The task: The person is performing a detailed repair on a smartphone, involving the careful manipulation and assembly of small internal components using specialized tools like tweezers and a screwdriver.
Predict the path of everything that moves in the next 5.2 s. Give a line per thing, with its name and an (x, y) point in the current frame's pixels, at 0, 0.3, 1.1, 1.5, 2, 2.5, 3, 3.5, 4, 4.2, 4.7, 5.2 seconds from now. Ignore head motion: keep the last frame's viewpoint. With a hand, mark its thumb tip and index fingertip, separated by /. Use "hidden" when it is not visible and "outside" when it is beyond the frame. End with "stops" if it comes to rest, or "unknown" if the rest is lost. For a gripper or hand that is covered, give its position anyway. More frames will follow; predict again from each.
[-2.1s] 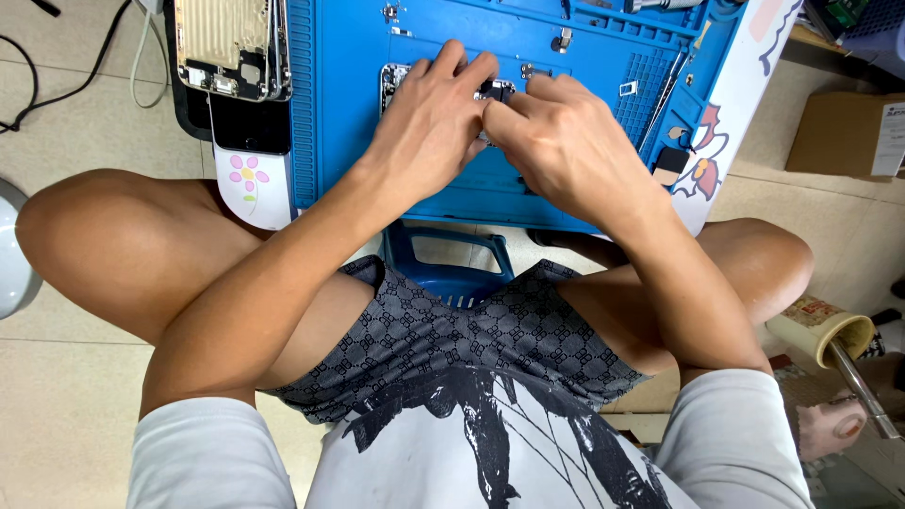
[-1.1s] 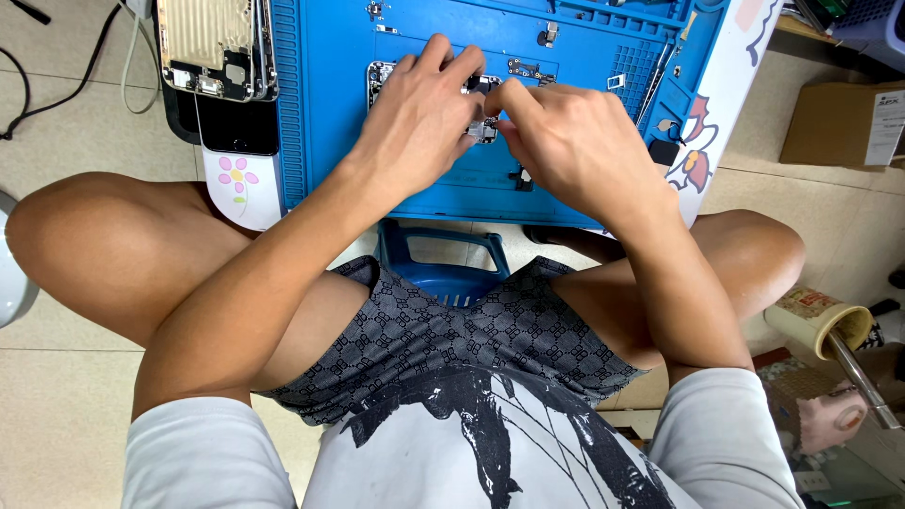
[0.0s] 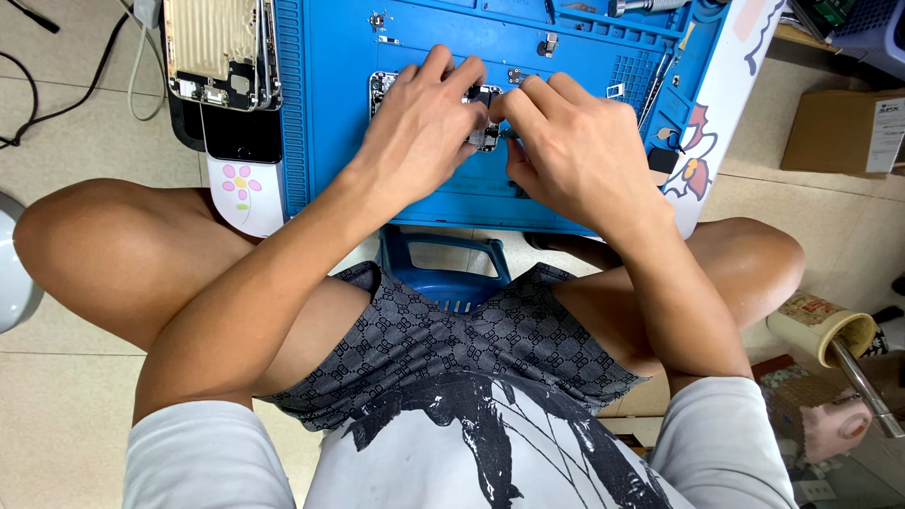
teal precision screwdriver: (509, 134) (508, 135) (515, 132) (516, 137) (517, 142) (639, 79) (620, 102) (621, 94) (612, 99) (613, 99) (654, 94) (598, 118)
left hand: (470, 141)/(466, 126) (469, 141)/(465, 125) (469, 142)/(464, 123) (469, 143)/(465, 124) (469, 143)/(464, 127) (512, 120)/(528, 77) (522, 107)/(561, 48) (521, 95)/(562, 51) (518, 82)/(538, 73) (518, 78)/(533, 75) (512, 77)/(511, 70) (521, 100)/(506, 100)
right hand: (519, 131)/(511, 116) (521, 132)/(515, 122) (513, 121)/(532, 128) (511, 132)/(556, 142) (519, 130)/(535, 145) (618, 82)/(630, 68) (592, 94)/(611, 85) (599, 86)/(614, 78) (590, 91)/(604, 83) (589, 92)/(603, 84) (622, 70)/(644, 65) (572, 105)/(552, 114)

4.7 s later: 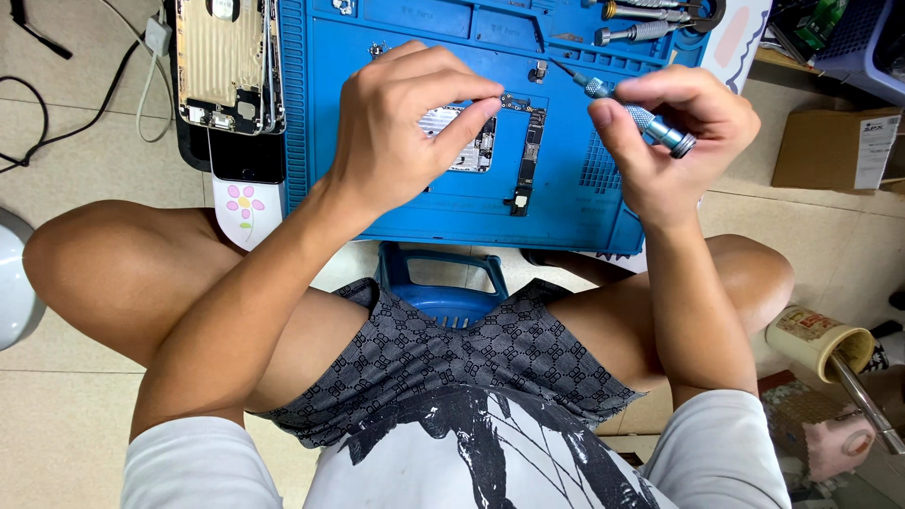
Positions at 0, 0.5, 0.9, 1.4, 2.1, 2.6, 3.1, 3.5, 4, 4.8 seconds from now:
teal precision screwdriver: (633, 116) (581, 138) (561, 143) (561, 138) (529, 163) (427, 221) (424, 216) (439, 208) (569, 133) (522, 146)
left hand: (499, 101)/(499, 95) (509, 122)/(494, 122) (511, 138)/(497, 140) (512, 132)/(488, 148) (453, 163)/(453, 128) (440, 139)/(440, 127) (431, 122)/(437, 134) (426, 122)/(435, 136) (450, 146)/(441, 135) (465, 163)/(456, 155)
right hand: (603, 94)/(623, 89) (555, 127)/(538, 135) (513, 139)/(514, 140) (509, 149)/(511, 155) (515, 176)/(506, 177) (441, 213)/(450, 217) (440, 208)/(453, 217) (459, 205)/(467, 209) (547, 122)/(542, 129) (501, 145)/(503, 146)

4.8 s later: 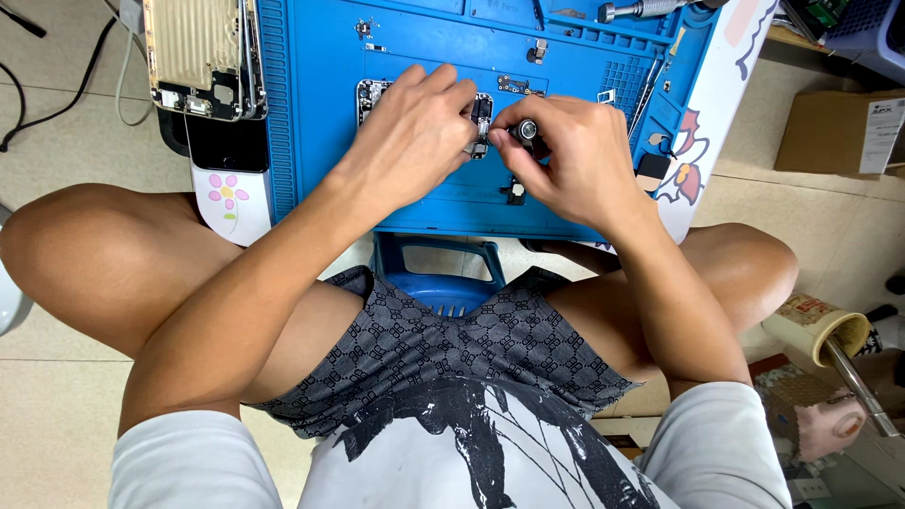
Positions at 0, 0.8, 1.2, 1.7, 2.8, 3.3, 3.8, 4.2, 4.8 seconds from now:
left hand: (461, 150)/(452, 142) (464, 147)/(456, 144) (463, 144)/(455, 142) (463, 146)/(456, 141) (466, 142)/(457, 144) (496, 148)/(465, 150) (500, 145)/(463, 153) (491, 134)/(457, 142) (511, 147)/(476, 125)
right hand: (499, 132)/(502, 133) (504, 131)/(509, 130) (502, 130)/(509, 128) (500, 131)/(507, 128) (487, 138)/(532, 147) (485, 129)/(527, 121) (501, 116)/(546, 153) (491, 113)/(531, 141) (483, 128)/(534, 136)

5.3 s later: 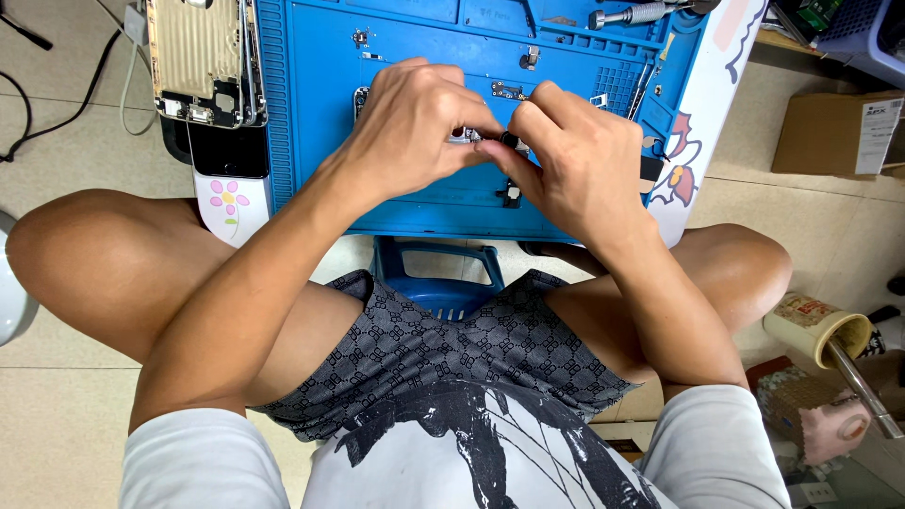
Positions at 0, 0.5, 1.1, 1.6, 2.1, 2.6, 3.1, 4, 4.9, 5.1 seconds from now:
teal precision screwdriver: (508, 140) (507, 137) (509, 135) (505, 134) (477, 140) (475, 137) (480, 134) (479, 131) (472, 139) (472, 142)
left hand: (511, 153)/(499, 136) (502, 147)/(500, 123) (506, 141)/(481, 134) (504, 144)/(489, 140) (516, 150)/(467, 129) (502, 158)/(480, 137) (496, 155)/(498, 125) (504, 146)/(489, 134) (478, 152)/(491, 151) (489, 159)/(479, 141)
right hand: (485, 133)/(531, 139) (485, 135)/(526, 131) (487, 132)/(531, 134) (484, 136)/(527, 131) (477, 138)/(483, 117) (476, 136)/(472, 112) (490, 126)/(488, 110) (492, 124)/(489, 109) (480, 138)/(473, 118) (473, 142)/(466, 122)

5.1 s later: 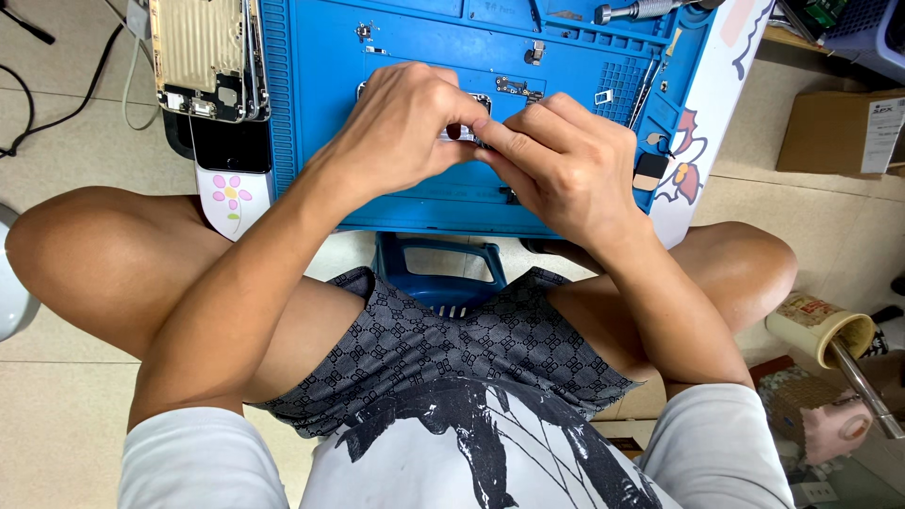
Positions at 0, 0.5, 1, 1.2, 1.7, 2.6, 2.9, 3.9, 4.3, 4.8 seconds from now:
teal precision screwdriver: (478, 137) (482, 131) (480, 136) (491, 123) (484, 130) (491, 128) stops
left hand: (494, 155)/(485, 137) (507, 146)/(487, 125) (498, 138)/(468, 127) (510, 140)/(502, 118) (509, 145)/(492, 122) (502, 142)/(481, 143) (504, 143)/(496, 144) (509, 141)/(498, 125) (501, 145)/(493, 142) (490, 144)/(485, 137)
right hand: (479, 138)/(473, 117) (495, 122)/(491, 111) (493, 125)/(488, 107) (497, 119)/(499, 105) (495, 125)/(489, 105) (502, 132)/(497, 124) stops

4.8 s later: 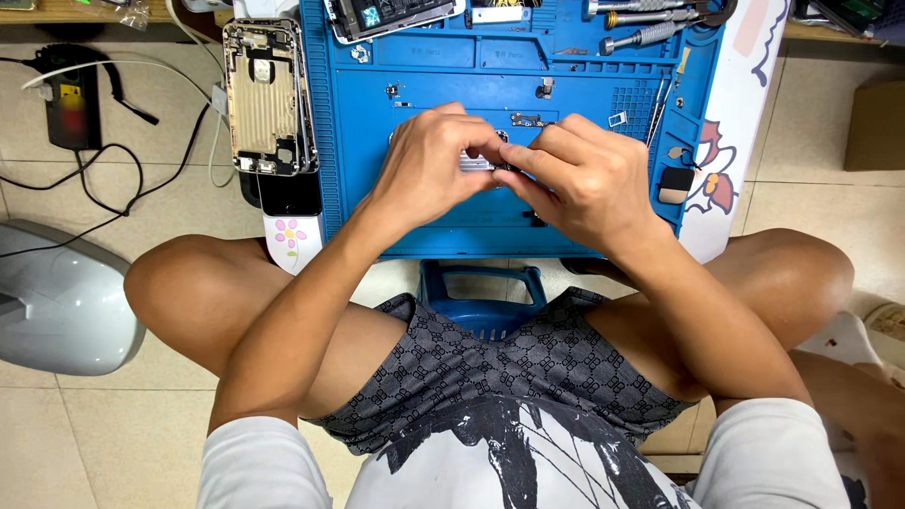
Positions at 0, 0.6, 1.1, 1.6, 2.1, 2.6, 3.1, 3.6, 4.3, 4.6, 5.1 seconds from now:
left hand: (503, 174)/(497, 168) (510, 171)/(500, 167) (514, 168)/(503, 161) (525, 179)/(502, 159) (532, 174)/(495, 159) (523, 176)/(487, 160) (518, 172)/(498, 163) (474, 170)/(484, 145) (465, 174)/(468, 153) stops
right hand: (508, 162)/(507, 156) (506, 162)/(505, 156) (511, 155)/(505, 147) (503, 160)/(501, 139) (504, 159)/(502, 140) (503, 160)/(500, 143) (504, 157)/(502, 141) (505, 157)/(509, 143) (497, 164)/(508, 160) (499, 161)/(516, 166) (501, 163)/(510, 161)

